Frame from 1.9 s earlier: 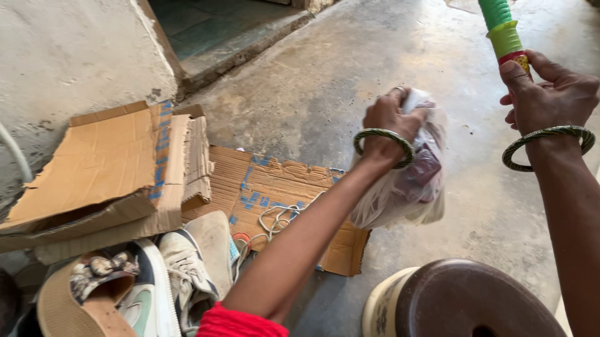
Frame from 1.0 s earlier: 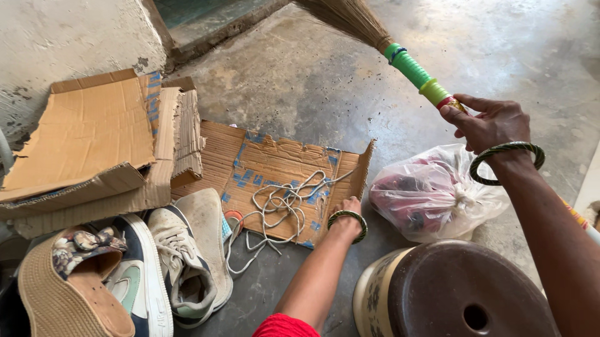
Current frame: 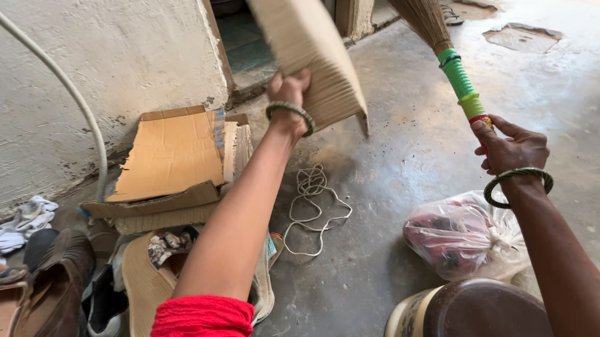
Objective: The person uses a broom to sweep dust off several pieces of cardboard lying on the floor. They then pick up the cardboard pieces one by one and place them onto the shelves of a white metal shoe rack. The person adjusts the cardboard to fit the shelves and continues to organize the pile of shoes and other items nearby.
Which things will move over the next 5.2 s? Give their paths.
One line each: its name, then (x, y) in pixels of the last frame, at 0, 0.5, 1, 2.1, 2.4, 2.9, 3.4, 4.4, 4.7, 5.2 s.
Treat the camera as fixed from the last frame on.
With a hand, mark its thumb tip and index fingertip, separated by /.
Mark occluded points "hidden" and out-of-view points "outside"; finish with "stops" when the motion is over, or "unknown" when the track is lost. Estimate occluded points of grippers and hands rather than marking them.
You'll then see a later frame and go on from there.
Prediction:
grass broom with green and red handle: (453, 69) (382, 108) (387, 178) (408, 155) (383, 174) (431, 126) (458, 93) (401, 159) (374, 173) (373, 182)
torn cardboard sheet with blue tape patches: (314, 61) (289, 140) (290, 163) (289, 162) (298, 166) (303, 127) (310, 123) (293, 161) stops
left hand: (307, 75)/(301, 66) (255, 159)/(249, 160) (240, 179)/(233, 183) (238, 173)/(234, 178) (249, 176)/(241, 176) (281, 132)/(270, 125) (271, 168)/(281, 163) (275, 184)/(266, 187) (289, 187)/(248, 195) (301, 198)/(302, 207)
right hand: (477, 125)/(491, 119) (441, 156)/(442, 142) (429, 206)/(433, 196) (444, 186)/(448, 179) (425, 195)/(433, 191) (462, 161)/(474, 161) (482, 144)/(496, 141) (430, 187)/(436, 173) (412, 197)/(418, 188) (417, 205)/(423, 199)

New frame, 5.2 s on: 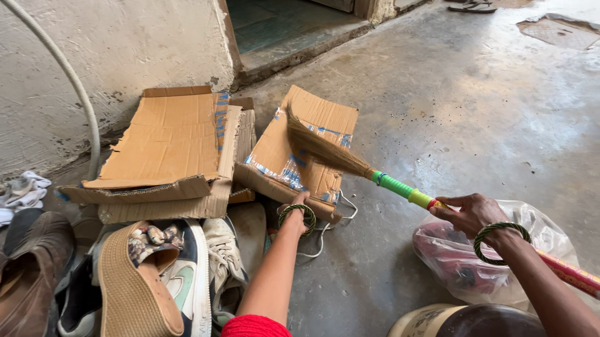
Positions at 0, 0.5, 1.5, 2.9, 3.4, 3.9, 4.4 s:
grass broom with green and red handle: (386, 182) (411, 144) (367, 157) (407, 161) (350, 201) (368, 190) (334, 161)
torn cardboard sheet with blue tape patches: (302, 153) (295, 119) (282, 152) (283, 152) (283, 149) (285, 148) (278, 152)
left hand: (306, 193)/(307, 202) (248, 145)/(242, 146) (224, 170)/(209, 171) (223, 173)/(214, 182) (223, 173)/(214, 181) (223, 174)/(213, 185) (226, 173)/(219, 186)
right hand: (433, 211)/(439, 204) (464, 186)/(468, 177) (415, 190)/(420, 181) (429, 192)/(439, 186) (410, 224)/(408, 215) (436, 216)/(431, 209) (386, 196)/(386, 182)

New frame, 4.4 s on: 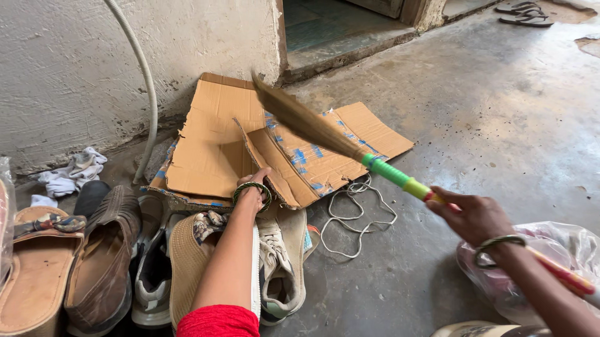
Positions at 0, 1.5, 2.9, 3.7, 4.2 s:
grass broom with green and red handle: (380, 168) (376, 161) (371, 195) (396, 194) (393, 159)
torn cardboard sheet with blue tape patches: (321, 153) (313, 148) (317, 147) (316, 145) (306, 144)
right hand: (434, 208)/(433, 195) (436, 203)/(437, 190) (425, 229)/(426, 216) (457, 229)/(457, 213) (455, 203)/(456, 188)

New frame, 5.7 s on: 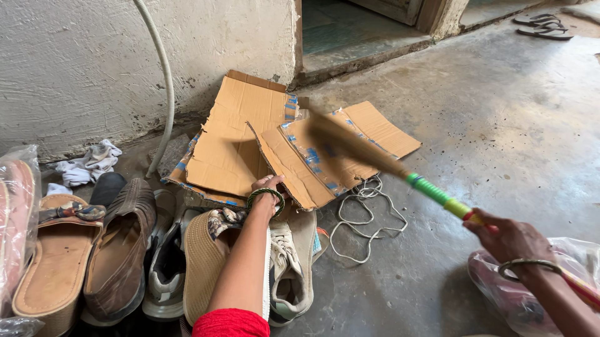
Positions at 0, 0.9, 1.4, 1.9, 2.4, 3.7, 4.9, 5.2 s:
grass broom with green and red handle: (422, 185) (467, 194) (395, 218) (480, 188) (415, 201) (483, 183) (424, 179) (431, 178)
right hand: (473, 231)/(471, 220) (506, 238)/(510, 230) (459, 253)/(453, 239) (517, 232)/(526, 223) (469, 242)/(469, 231) (512, 233)/(524, 228) (479, 233)/(477, 220) (462, 226)/(467, 217)

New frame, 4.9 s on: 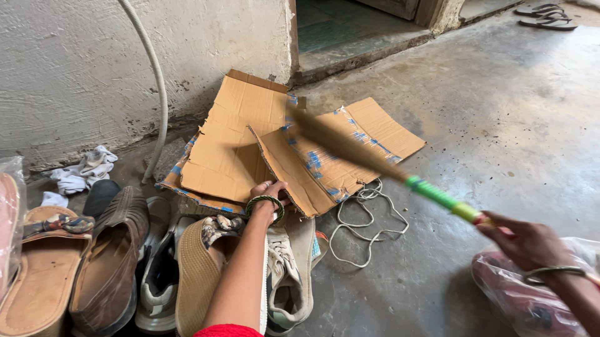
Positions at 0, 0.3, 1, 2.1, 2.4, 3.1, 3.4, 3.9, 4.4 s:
grass broom with green and red handle: (422, 188) (430, 185) (428, 185) (523, 164) (512, 158) (490, 179) (490, 179) (490, 179) hidden
torn cardboard sheet with blue tape patches: (336, 153) (339, 156) (342, 158) (343, 158) (346, 155) (348, 160) (339, 152) (252, 158) (219, 170)
left hand: (284, 183)/(283, 183) (284, 182)/(283, 183) (284, 184)/(283, 188) (286, 184)/(285, 187) (293, 179)/(285, 193) (299, 191)/(291, 193) (293, 178)/(286, 177) (203, 191)/(205, 187) (73, 264)/(86, 251)
right hand: (486, 232)/(484, 218) (469, 225)/(473, 215) (464, 229)/(466, 213) (537, 208)/(549, 203) (531, 211)/(546, 205) (466, 206)/(475, 188) (423, 181)/(430, 187) (364, 143)/(367, 178) (306, 169)/(302, 173)

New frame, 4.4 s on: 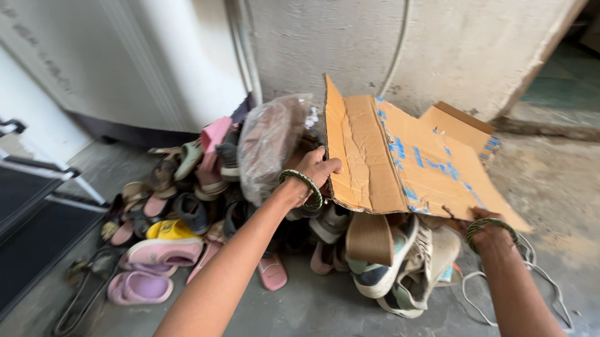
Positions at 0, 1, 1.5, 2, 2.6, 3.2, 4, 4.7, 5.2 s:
torn cardboard sheet with blue tape patches: (417, 164) (198, 106) (61, 205) (80, 230) (20, 251) outside outside (23, 246) (5, 250)
left hand: (340, 167)/(338, 165) (53, 206)/(63, 197) outside outside/(11, 319) outside outside outside outside outside
right hand: (476, 206)/(468, 207) (259, 128)/(276, 111) (110, 209)/(128, 198) (114, 232)/(130, 221) (74, 246)/(89, 236) (51, 256)/(63, 243) (61, 237)/(67, 232) (66, 226)/(74, 232) (66, 209)/(81, 197)

